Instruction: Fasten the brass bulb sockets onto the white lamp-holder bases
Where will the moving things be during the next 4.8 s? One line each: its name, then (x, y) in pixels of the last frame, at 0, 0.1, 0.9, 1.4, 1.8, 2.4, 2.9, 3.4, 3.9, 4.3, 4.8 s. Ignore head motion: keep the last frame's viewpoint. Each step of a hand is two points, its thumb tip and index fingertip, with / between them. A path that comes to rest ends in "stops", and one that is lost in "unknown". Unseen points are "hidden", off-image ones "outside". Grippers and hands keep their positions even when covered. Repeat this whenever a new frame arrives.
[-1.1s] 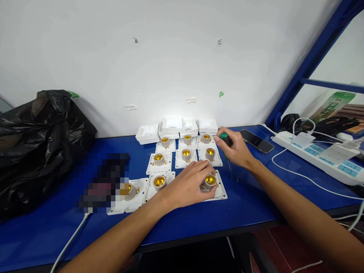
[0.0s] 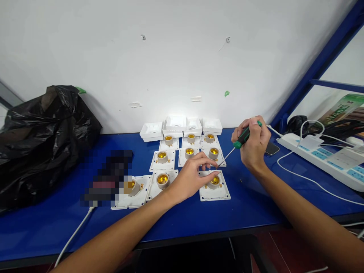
green and black screwdriver: (239, 142) (239, 142) (237, 143) (236, 146) (233, 145) (227, 143) (233, 141) (225, 147) (219, 150) stops
left hand: (219, 174)/(220, 168) (219, 173)/(219, 169) (220, 172)/(217, 172) (220, 170)/(215, 172) (215, 165)/(212, 167) (215, 167)/(212, 169) (225, 179)/(216, 158) (220, 191)/(214, 179) (221, 190)/(214, 178) (220, 190)/(217, 177) (221, 189)/(217, 176)
right hand: (250, 119)/(246, 130) (249, 119)/(244, 130) (247, 120)/(242, 130) (248, 126)/(245, 135) (233, 139)/(240, 123) (222, 144)/(237, 119) (232, 138)/(250, 117) (217, 148)/(226, 129) (212, 152)/(219, 134) (210, 155)/(217, 136) (209, 156)/(216, 138)

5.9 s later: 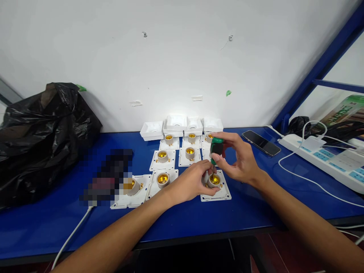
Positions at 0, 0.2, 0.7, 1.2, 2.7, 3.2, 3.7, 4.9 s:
green and black screwdriver: (216, 152) (218, 149) (219, 150) (220, 150) (221, 153) (221, 151) (223, 151) (220, 154)
right hand: (211, 157)/(211, 138) (209, 154)/(215, 135) (210, 157)/(217, 137) (211, 154)/(216, 136) (212, 158)/(217, 142) (212, 156)/(217, 139) (212, 154)/(219, 140) (214, 155)/(212, 141)

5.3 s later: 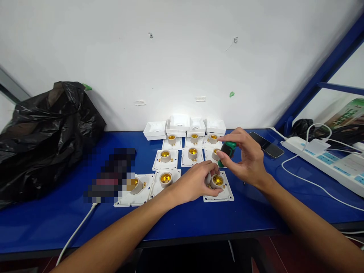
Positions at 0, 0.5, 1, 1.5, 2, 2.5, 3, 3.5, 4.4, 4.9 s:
right hand: (217, 153)/(217, 141) (217, 154)/(221, 142) (220, 152)/(222, 142) (219, 153)/(220, 142) (218, 153)/(222, 142) (217, 153)/(225, 139) (216, 154)/(219, 141) (217, 155)/(214, 142) (219, 152)/(221, 143) (218, 152)/(226, 138)

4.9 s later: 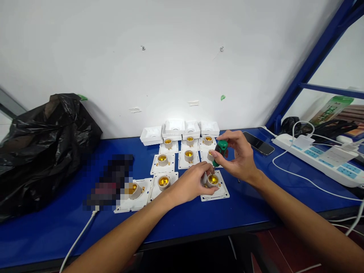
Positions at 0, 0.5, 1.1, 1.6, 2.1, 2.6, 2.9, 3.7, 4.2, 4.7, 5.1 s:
right hand: (211, 153)/(216, 140) (214, 152)/(212, 138) (211, 155)/(208, 141) (213, 153)/(207, 143) (210, 154)/(205, 141) (210, 154)/(209, 147) (210, 153)/(210, 141) (211, 156)/(214, 144) (211, 155)/(218, 143) (209, 156)/(215, 144) (214, 153)/(210, 146)

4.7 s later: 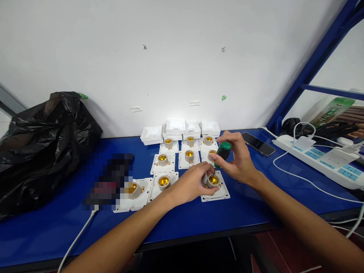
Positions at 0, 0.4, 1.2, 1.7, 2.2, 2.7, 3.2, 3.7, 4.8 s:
green and black screwdriver: (222, 154) (219, 155) (214, 154) (220, 154) (215, 154) (218, 155) (217, 154) stops
right hand: (210, 156)/(216, 144) (215, 153)/(211, 146) (216, 153)/(208, 144) (211, 155)/(216, 144) (212, 156)/(213, 146) (208, 159)/(211, 149) (210, 159)/(212, 143) (214, 153)/(207, 143) (217, 150)/(209, 141)

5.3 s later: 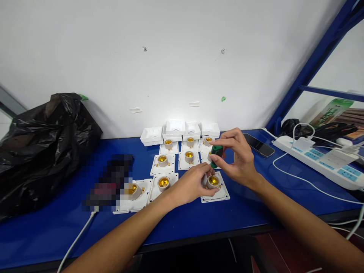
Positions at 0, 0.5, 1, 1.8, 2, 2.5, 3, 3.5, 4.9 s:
right hand: (211, 156)/(209, 144) (220, 149)/(212, 144) (220, 147)/(214, 142) (221, 148)/(213, 144) (218, 149)/(214, 144) (222, 148)/(215, 144) (220, 149)/(215, 143) (218, 150)/(214, 145) (217, 151)/(213, 144)

